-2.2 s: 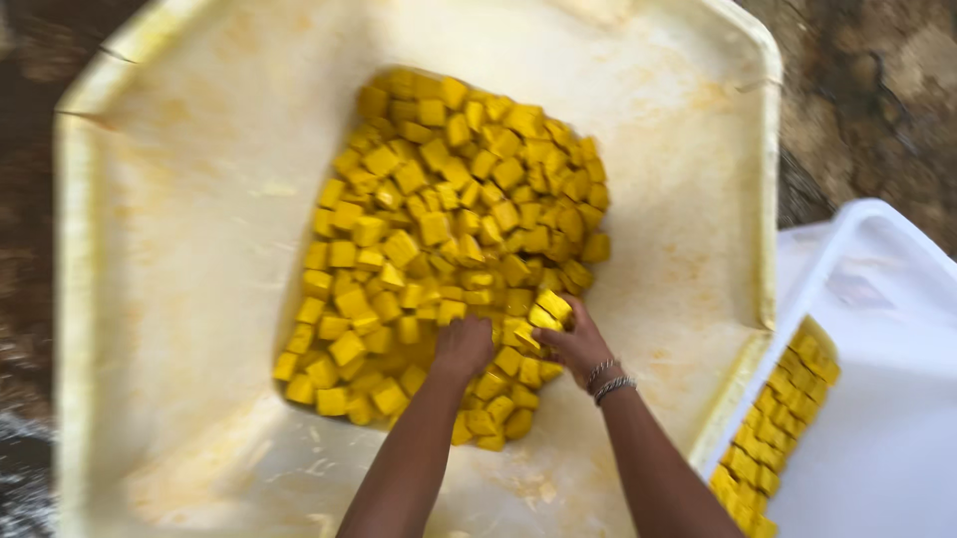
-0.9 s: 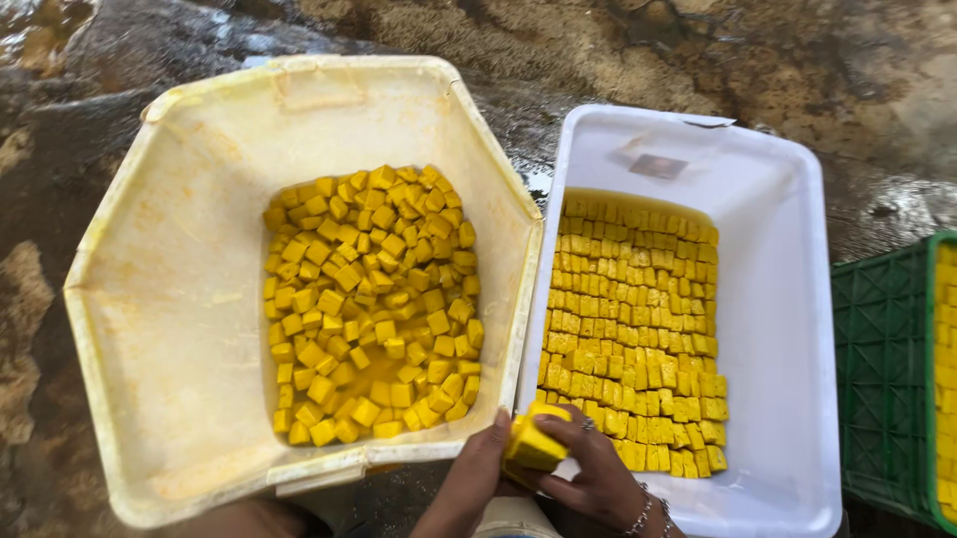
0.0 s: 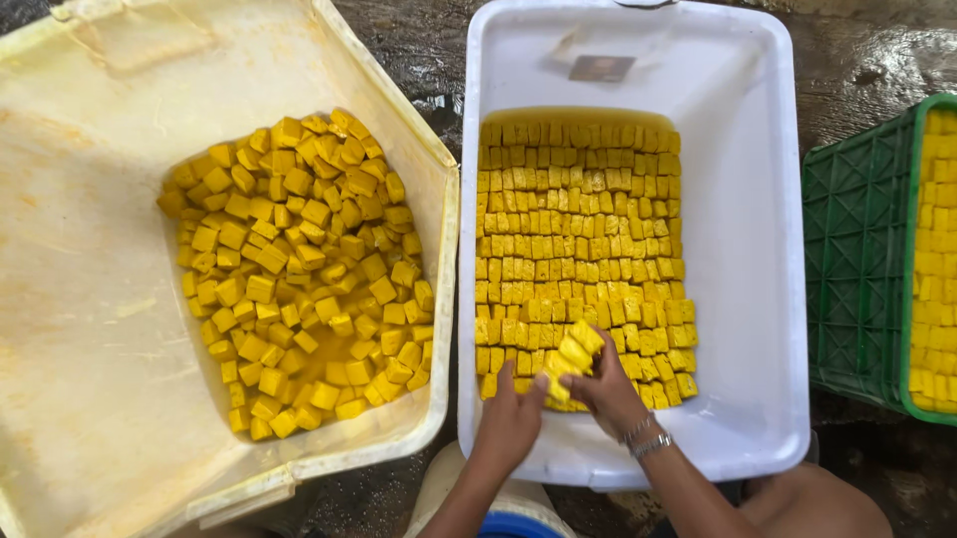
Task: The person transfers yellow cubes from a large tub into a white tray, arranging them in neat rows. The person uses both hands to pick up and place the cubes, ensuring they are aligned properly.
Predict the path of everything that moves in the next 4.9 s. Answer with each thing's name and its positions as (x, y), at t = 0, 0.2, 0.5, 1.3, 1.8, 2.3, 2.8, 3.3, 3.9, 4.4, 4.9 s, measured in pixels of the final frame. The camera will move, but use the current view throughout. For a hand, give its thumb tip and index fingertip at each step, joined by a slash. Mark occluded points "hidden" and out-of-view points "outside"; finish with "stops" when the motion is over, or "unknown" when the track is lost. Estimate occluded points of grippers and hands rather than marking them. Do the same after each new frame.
bunch of yellow tofu cubes: (570, 359) (555, 306) (519, 274) (507, 303) hidden hidden hidden hidden hidden hidden hidden
bunch of yellow tofu cubes: hidden hidden hidden hidden hidden hidden hidden hidden (429, 146) (377, 167) (369, 192)
left hand: (541, 382)/(519, 368) (551, 440)/(539, 422) (552, 442)/(536, 439) (552, 434)/(539, 432) (562, 433)/(551, 429) (557, 434)/(555, 423) (304, 316)/(298, 304) (295, 299)/(292, 287) (284, 300)/(282, 293) (263, 300)/(266, 293) (274, 314)/(269, 305)
right hand: (564, 380)/(585, 332) (548, 321)/(568, 276) (527, 297)/(519, 250) (514, 318)/(494, 290) (524, 322)/(526, 300) (448, 218)/(444, 206) (442, 179)/(436, 172) (453, 173)/(452, 163) (418, 157)/(445, 143) (379, 172)/(377, 153) (374, 207)/(367, 179)

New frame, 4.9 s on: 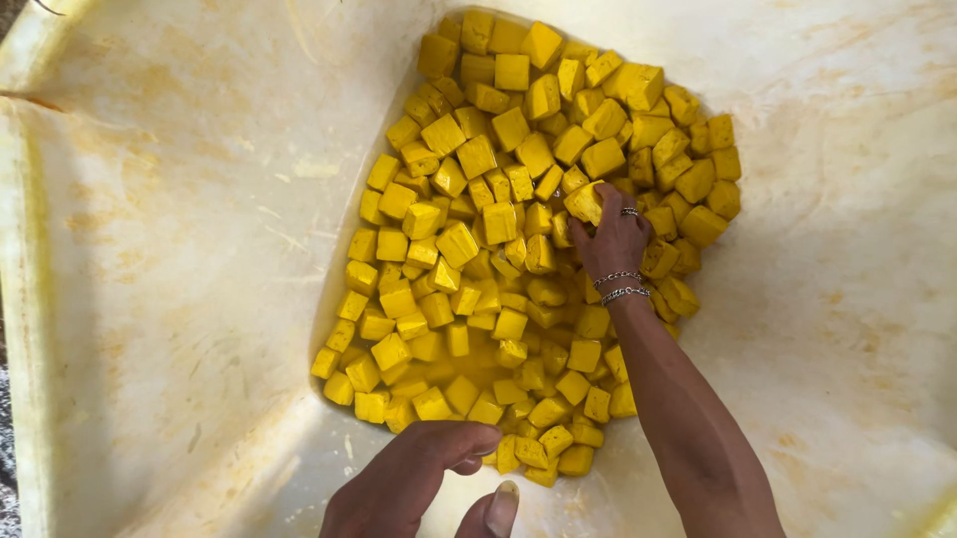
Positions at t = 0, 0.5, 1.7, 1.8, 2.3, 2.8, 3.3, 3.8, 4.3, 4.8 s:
bunch of yellow tofu cubes: (588, 202) (592, 198) (566, 205) (568, 200) (552, 228) (573, 214) (467, 235) (510, 221) (448, 452) outside
left hand: (498, 487)/(483, 439) (515, 493)/(497, 438) (489, 502)/(470, 443) (488, 505)/(473, 444) (438, 470)/(427, 425) (388, 456)/(389, 424) outside (421, 451)/(425, 436) (276, 455)/(309, 377) outside
right hand: (573, 223)/(603, 187) (578, 198)/(603, 173) (568, 230)/(588, 179) (565, 228)/(590, 177) (552, 247)/(563, 198) (575, 226)/(603, 180) (463, 246)/(501, 208) (503, 239)/(556, 197) (438, 384)/(519, 302) outside

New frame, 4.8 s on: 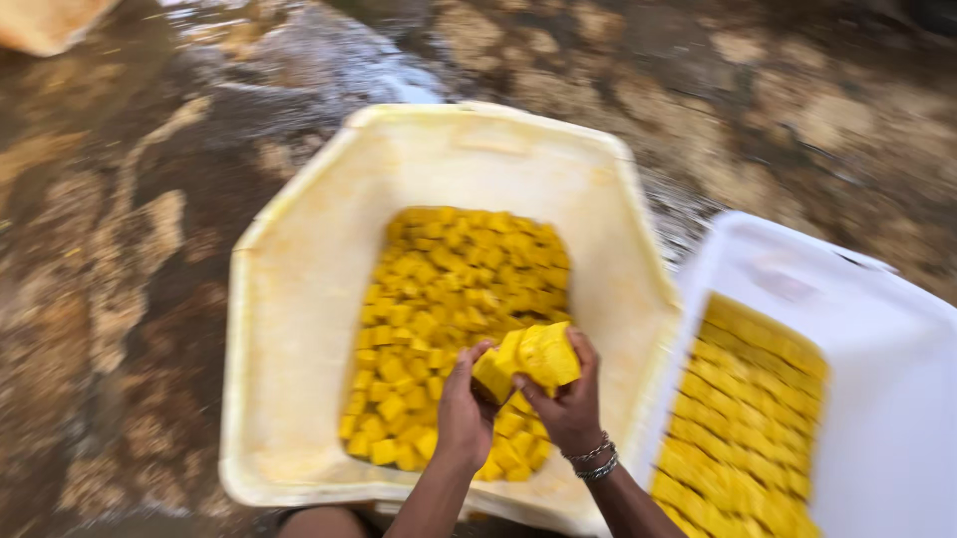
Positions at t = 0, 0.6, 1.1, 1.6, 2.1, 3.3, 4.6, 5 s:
bunch of yellow tofu cubes: (528, 360) (796, 445) (819, 432) (790, 472) (803, 475) (775, 436) hidden hidden
left hand: (462, 357)/(489, 346) (732, 451)/(697, 409) (646, 505)/(632, 487) (640, 511)/(635, 500) (645, 502)/(635, 500) (498, 345)/(498, 342) (447, 304)/(451, 303) (449, 307)/(453, 304)
right hand: (515, 383)/(562, 335) (734, 465)/(767, 431) (797, 460)/(803, 421) (778, 495)/(758, 465) (755, 474)/(759, 463) (598, 336)/(595, 333) (598, 366)/(593, 347) (600, 387)/(583, 378)

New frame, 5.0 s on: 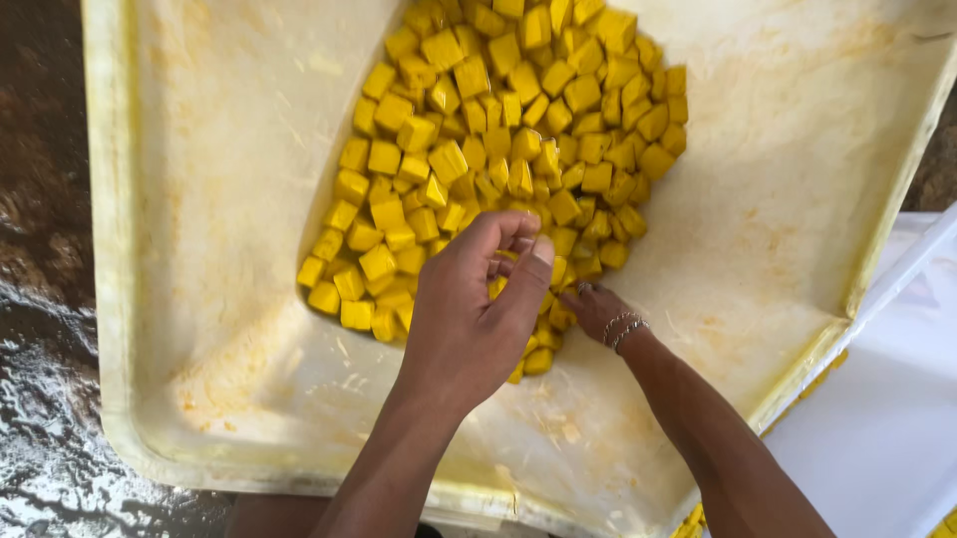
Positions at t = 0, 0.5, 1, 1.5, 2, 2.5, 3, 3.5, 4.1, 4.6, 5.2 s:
bunch of yellow tofu cubes: hidden hidden (599, 250) (565, 237) (573, 240) (529, 213) (514, 196) (532, 202) (842, 531) (726, 488) outside
left hand: (544, 262)/(532, 241) (554, 260)/(540, 244) (557, 273)/(542, 253) (582, 281)/(564, 259) (558, 272)/(542, 254) (549, 275)/(537, 258) (552, 275)/(545, 258) (518, 250)/(510, 240) (327, 206)/(336, 202) (412, 204)/(387, 208) (519, 274)/(501, 253)
right hand: (581, 322)/(564, 304) (568, 338)/(560, 310) (581, 264)/(607, 251) (545, 248)/(581, 235) (554, 248)/(586, 233) (519, 230)/(538, 198) (488, 231)/(526, 195) (510, 214)/(555, 190) (762, 516)/(799, 428) (690, 458)/(714, 431) (654, 536)/(728, 517)

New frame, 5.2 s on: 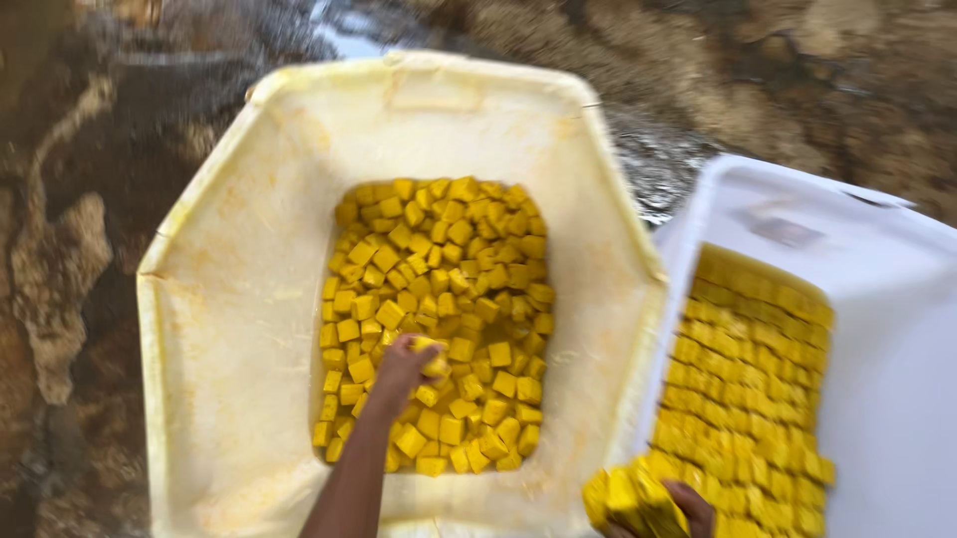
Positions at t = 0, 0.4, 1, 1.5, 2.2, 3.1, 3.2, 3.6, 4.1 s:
bunch of yellow tofu cubes: (634, 501) outside outside (739, 406) (722, 430) (722, 423) (722, 423) hidden hidden
left hand: (437, 346)/(430, 338) (610, 533)/outside (681, 522)/(642, 504) outside outside outside outside outside (379, 352)/(387, 349)
right hand: (605, 507)/(662, 469) outside outside/(736, 497) (726, 435)/(719, 395) (697, 444)/(686, 418) (774, 373)/(760, 367) (798, 377)/(780, 368) (740, 383)/(728, 365) (553, 381)/(573, 375)

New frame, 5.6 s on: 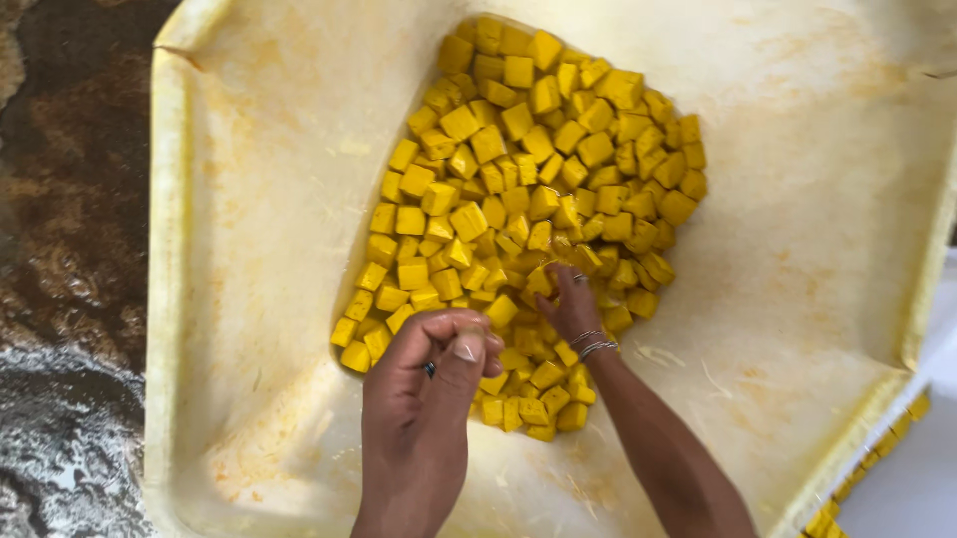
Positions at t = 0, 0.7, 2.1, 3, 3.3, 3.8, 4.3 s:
bunch of yellow tofu cubes: (544, 281) (528, 282) (487, 306) (503, 286) (581, 335) outside outside
left hand: (473, 339)/(485, 334) (433, 340)/(449, 334) (483, 368)/(477, 348) (456, 322)/(448, 306) (483, 356)/(509, 317) outside outside
right hand: (538, 300)/(551, 271) (519, 301)/(536, 263) (501, 332)/(487, 324) (480, 310)/(524, 263) (531, 387)/(629, 311) outside outside

